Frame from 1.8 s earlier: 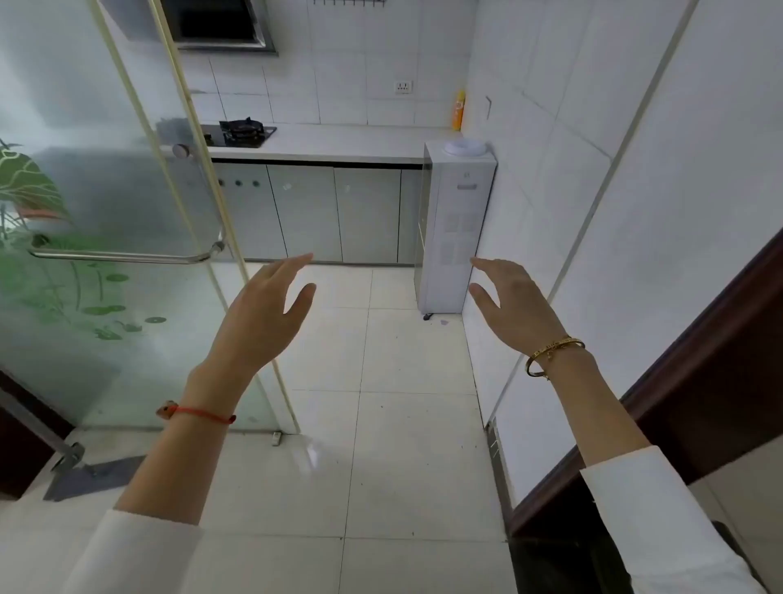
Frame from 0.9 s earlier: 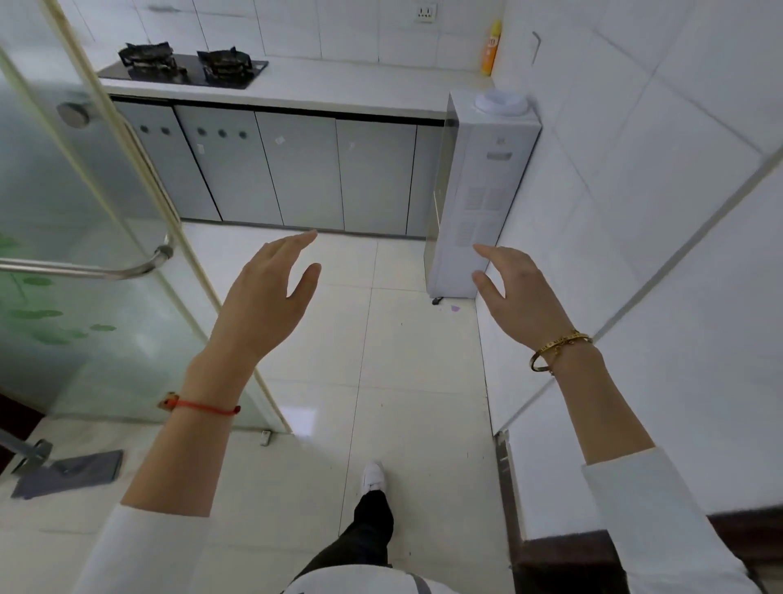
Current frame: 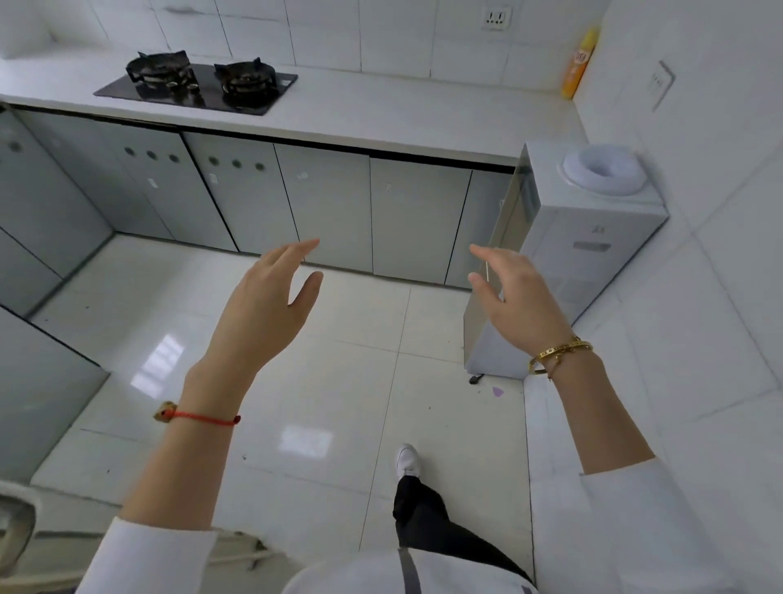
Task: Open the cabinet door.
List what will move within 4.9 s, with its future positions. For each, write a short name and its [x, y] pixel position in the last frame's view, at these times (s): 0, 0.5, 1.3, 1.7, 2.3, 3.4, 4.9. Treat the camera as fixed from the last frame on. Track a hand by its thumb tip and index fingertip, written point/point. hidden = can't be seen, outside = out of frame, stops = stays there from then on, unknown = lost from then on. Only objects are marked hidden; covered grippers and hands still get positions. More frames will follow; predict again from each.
left hand: [315, 276]/[315, 243] [325, 151]/[318, 130] [293, 76]/[290, 65] [303, 71]/[301, 64] [319, 93]/[316, 86] [336, 194]/[335, 185] [353, 166]/[353, 155]
right hand: [475, 275]/[475, 249] [433, 141]/[430, 128] [364, 74]/[364, 68] [367, 73]/[366, 69] [373, 93]/[371, 88] [369, 179]/[368, 167] [366, 166]/[365, 152]

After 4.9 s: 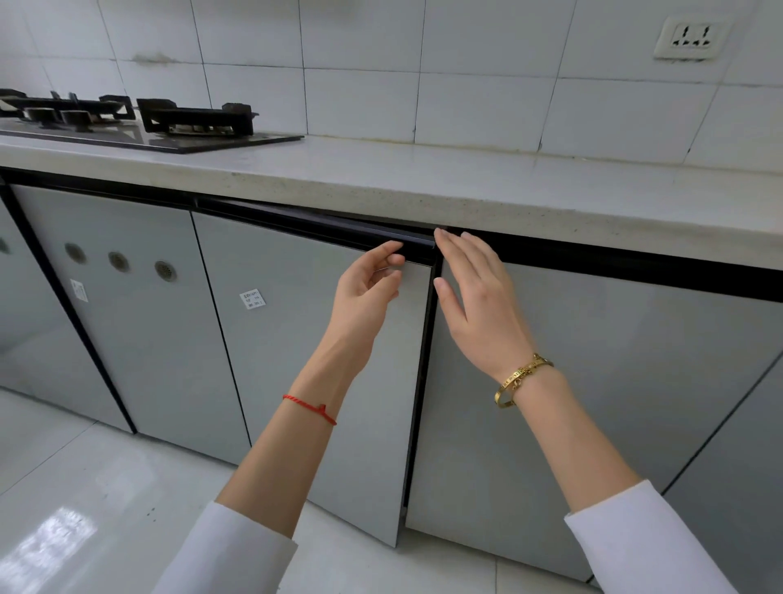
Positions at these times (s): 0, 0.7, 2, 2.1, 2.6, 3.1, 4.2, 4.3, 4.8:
grey cabinet door with black frame: [321, 358] [284, 401] [100, 490] [84, 485] [55, 444] [43, 460] outside stops
left hand: [395, 276]/[400, 244] [383, 367]/[326, 292] outside outside outside outside [287, 340]/[274, 288] [320, 340]/[309, 287] [421, 309]/[416, 271]
right hand: [442, 278]/[442, 234] [395, 325]/[378, 271] outside outside outside outside [361, 304]/[365, 252] [398, 306]/[403, 257] [462, 280]/[472, 232]

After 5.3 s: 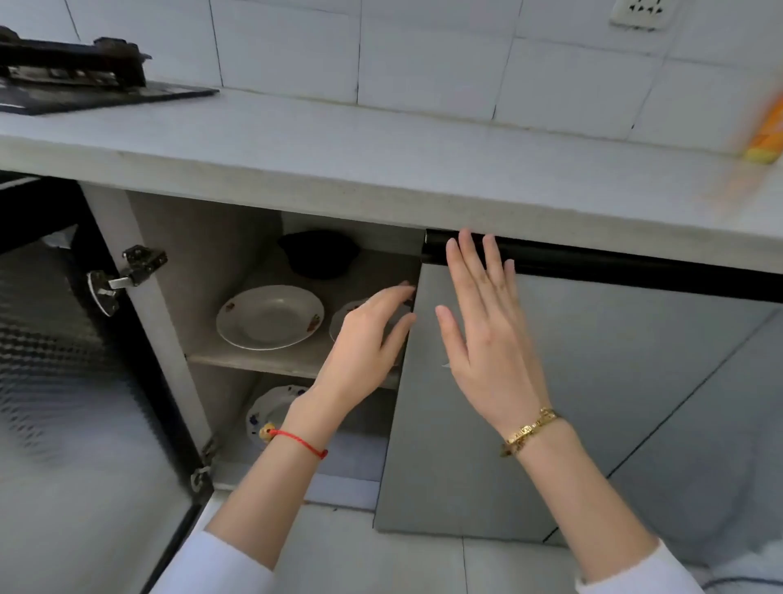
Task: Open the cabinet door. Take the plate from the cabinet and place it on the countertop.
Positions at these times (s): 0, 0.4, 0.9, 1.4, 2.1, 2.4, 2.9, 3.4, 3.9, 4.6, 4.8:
grey cabinet door with black frame: [551, 386] [545, 444] [567, 515] [671, 580] outside [771, 586] [767, 588] [576, 527] stops
left hand: [414, 314]/[415, 285] [422, 377]/[428, 333] [518, 557]/[534, 485] outside outside outside outside outside [516, 475]/[507, 371] [215, 381]/[198, 325] [198, 376]/[180, 330]
right hand: [446, 300]/[460, 241] [456, 357]/[482, 283] [588, 541]/[658, 444] outside unknown

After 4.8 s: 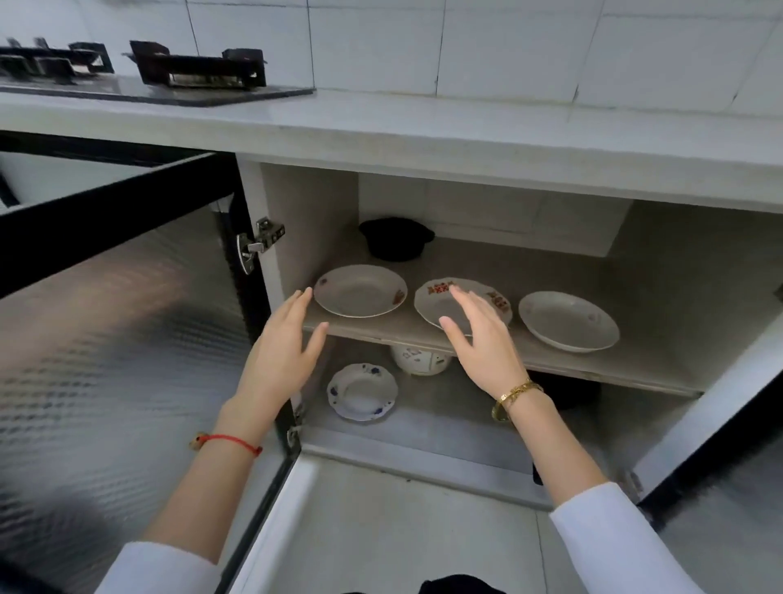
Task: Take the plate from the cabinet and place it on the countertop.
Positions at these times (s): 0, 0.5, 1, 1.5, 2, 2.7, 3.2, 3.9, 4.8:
round white plate with orange fruit motif: [360, 290] [360, 290] [359, 290] [358, 293] [356, 314] [363, 398] [367, 361] outside outside
left hand: [325, 323]/[308, 286] [323, 301]/[304, 285] [322, 299]/[310, 291] [320, 305]/[319, 290] [314, 331]/[313, 300] [310, 426]/[307, 384] [306, 398]/[294, 353] outside outside
right hand: [444, 317]/[451, 285] [392, 302]/[398, 293] [388, 297]/[408, 287] [395, 301]/[396, 291] [400, 331]/[404, 304] [423, 421]/[436, 378] [433, 387]/[450, 346] outside outside

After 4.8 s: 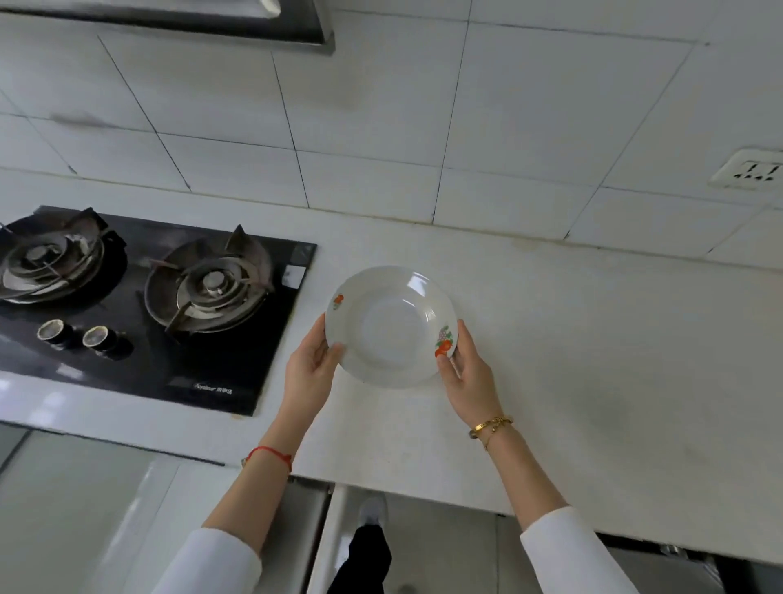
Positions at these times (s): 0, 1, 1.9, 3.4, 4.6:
round white plate with orange fruit motif: [391, 326] [384, 243] stops
left hand: [343, 346]/[339, 309] [354, 253]/[346, 236] [343, 279]/[340, 259] outside [402, 471]/[401, 456]
right hand: [441, 352]/[462, 319] [414, 255]/[423, 239] [448, 295]/[458, 276] outside [475, 479]/[482, 464]

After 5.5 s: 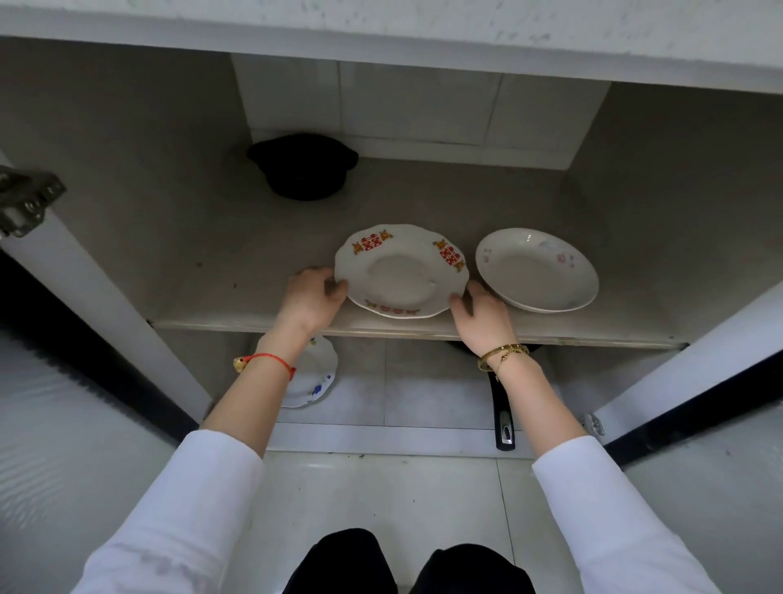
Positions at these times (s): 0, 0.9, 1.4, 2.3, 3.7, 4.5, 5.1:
scalloped white plate with red patterns: [401, 271] [345, 366] [286, 359] hidden outside outside outside
left hand: [344, 280]/[341, 284] [269, 402]/[271, 373] [152, 461]/[159, 410] unknown
right hand: [454, 295]/[455, 296] [422, 393]/[422, 350] [421, 416]/[424, 346] unknown

